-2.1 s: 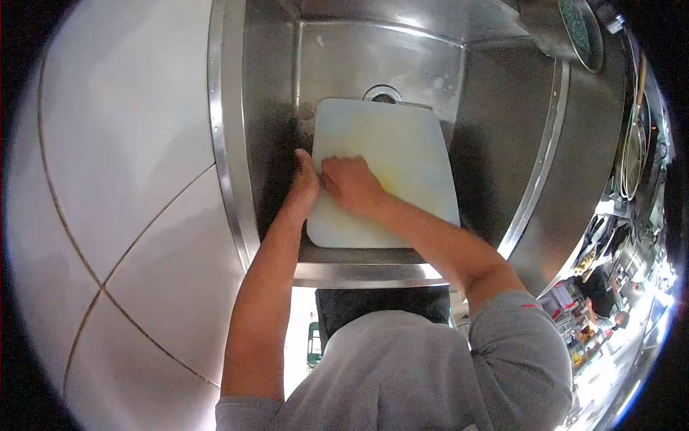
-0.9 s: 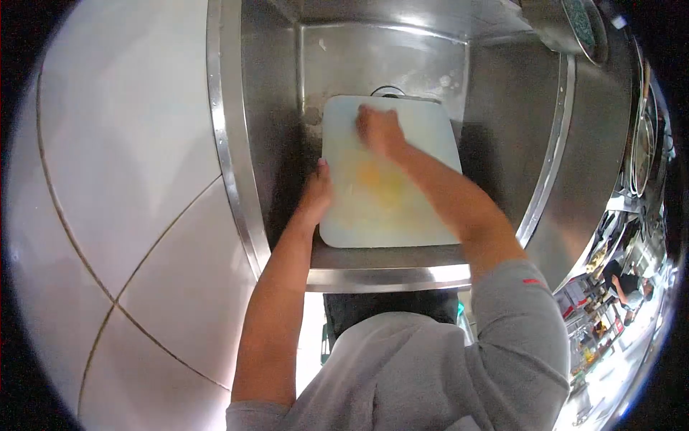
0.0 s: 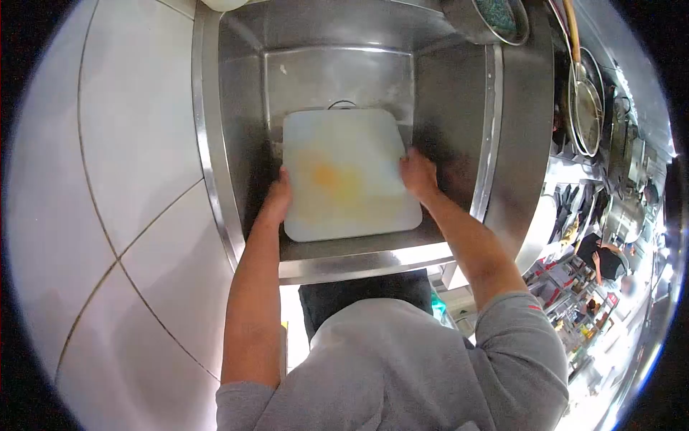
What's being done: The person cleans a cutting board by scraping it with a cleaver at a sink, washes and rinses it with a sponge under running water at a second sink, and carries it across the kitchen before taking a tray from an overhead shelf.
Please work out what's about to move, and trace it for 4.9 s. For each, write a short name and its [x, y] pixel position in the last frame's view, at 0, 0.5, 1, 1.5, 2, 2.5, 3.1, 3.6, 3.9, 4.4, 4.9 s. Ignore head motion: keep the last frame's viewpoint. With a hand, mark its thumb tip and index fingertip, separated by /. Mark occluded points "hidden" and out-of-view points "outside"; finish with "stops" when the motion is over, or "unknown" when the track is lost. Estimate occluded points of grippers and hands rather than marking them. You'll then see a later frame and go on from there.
white plastic cutting board: [348, 175] [348, 174] [345, 172] [345, 161] [346, 150] [365, 115] [369, 94] [381, 86] [389, 76] [392, 81] [399, 132]
left hand: [286, 165]/[291, 184] [286, 164]/[292, 183] [284, 168]/[289, 186] [289, 175]/[293, 188] [278, 163]/[283, 173] [294, 120]/[302, 130] [302, 99]/[311, 109] [315, 84]/[322, 84] [325, 78]/[325, 79] [357, 93]/[335, 78] [380, 41]/[355, 23]
right hand: [383, 176]/[386, 173] [385, 158]/[387, 157] [395, 192]/[399, 188] [534, 56]/[528, 58] [372, 7]/[393, 16] [387, 19]/[378, 26] [389, 66]/[389, 72] [379, 51]/[369, 46] [392, 80]/[391, 93] [408, 97]/[405, 93] [448, 191]/[440, 175]

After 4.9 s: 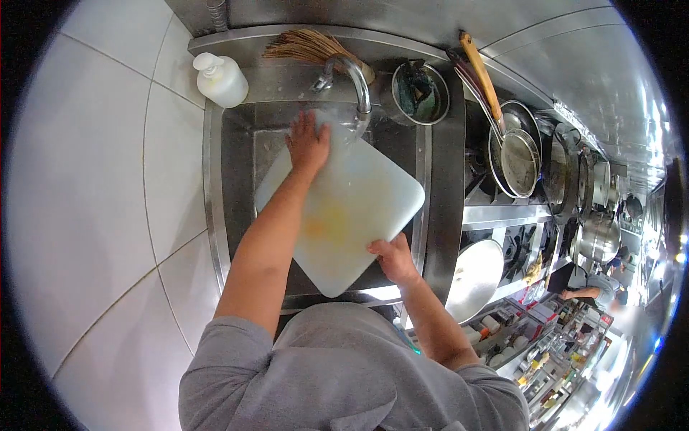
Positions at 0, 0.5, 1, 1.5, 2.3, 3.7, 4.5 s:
white plastic cutting board: [340, 203] [352, 207] [311, 191] [297, 206] [280, 205] [261, 336] [339, 370]
left hand: [332, 132]/[316, 117] [300, 166]/[283, 160] [247, 205]/[245, 196] [270, 218]/[276, 214] [263, 246]/[259, 234] [253, 357]/[246, 346] [341, 394]/[339, 391]
right hand: [372, 243]/[367, 232] [391, 247]/[385, 239] [381, 164]/[375, 168] [347, 200]/[359, 181] [345, 175]/[345, 174] [328, 280]/[331, 267] [391, 358]/[382, 349]

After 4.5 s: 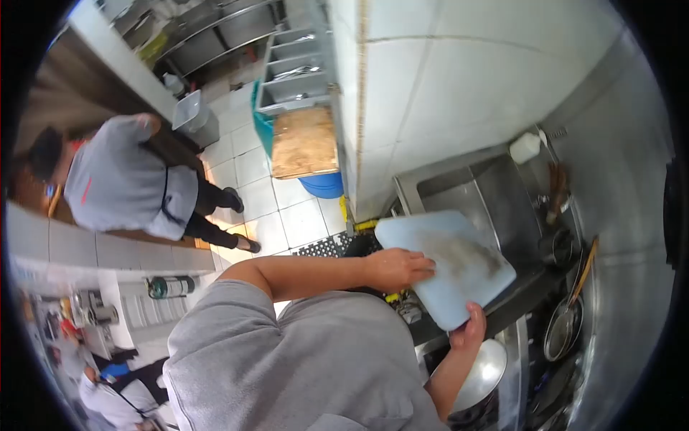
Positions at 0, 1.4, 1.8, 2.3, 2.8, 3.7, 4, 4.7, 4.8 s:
white plastic cutting board: [450, 264] [154, 247] [170, 230] [164, 157] [159, 66] [157, 39] [158, 45] stops
left hand: [407, 285]/[431, 273] [172, 264]/[170, 269] [178, 260]/[175, 267] [169, 180]/[167, 187] [160, 84]/[159, 87] [150, 53]/[151, 55] [154, 62]/[156, 64] [185, 59]/[182, 64] [193, 63]/[191, 67]
right hand: [470, 303]/[467, 296] [196, 168]/[203, 160] [199, 107]/[207, 105] [205, 74]/[213, 73] [228, 73]/[236, 73] [249, 51]/[253, 53] [237, 57]/[241, 59] [206, 73]/[212, 76] [199, 97]/[202, 102]

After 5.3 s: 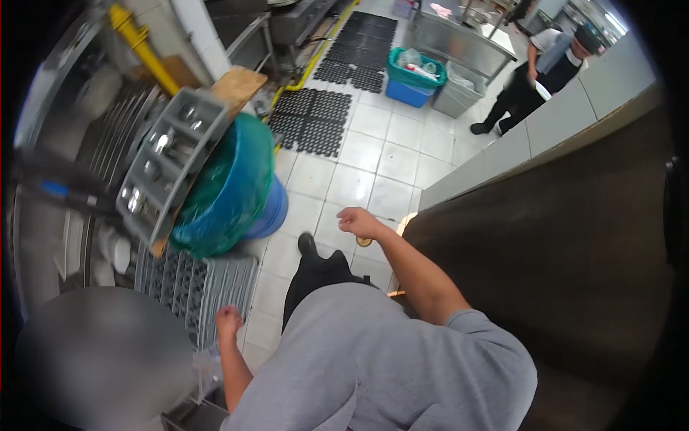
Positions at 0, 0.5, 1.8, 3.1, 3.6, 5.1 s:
left hand: [234, 303]/[236, 306] [338, 75]/[334, 78] outside outside outside outside
right hand: [343, 224]/[340, 218] [428, 212]/[432, 221] outside outside stops

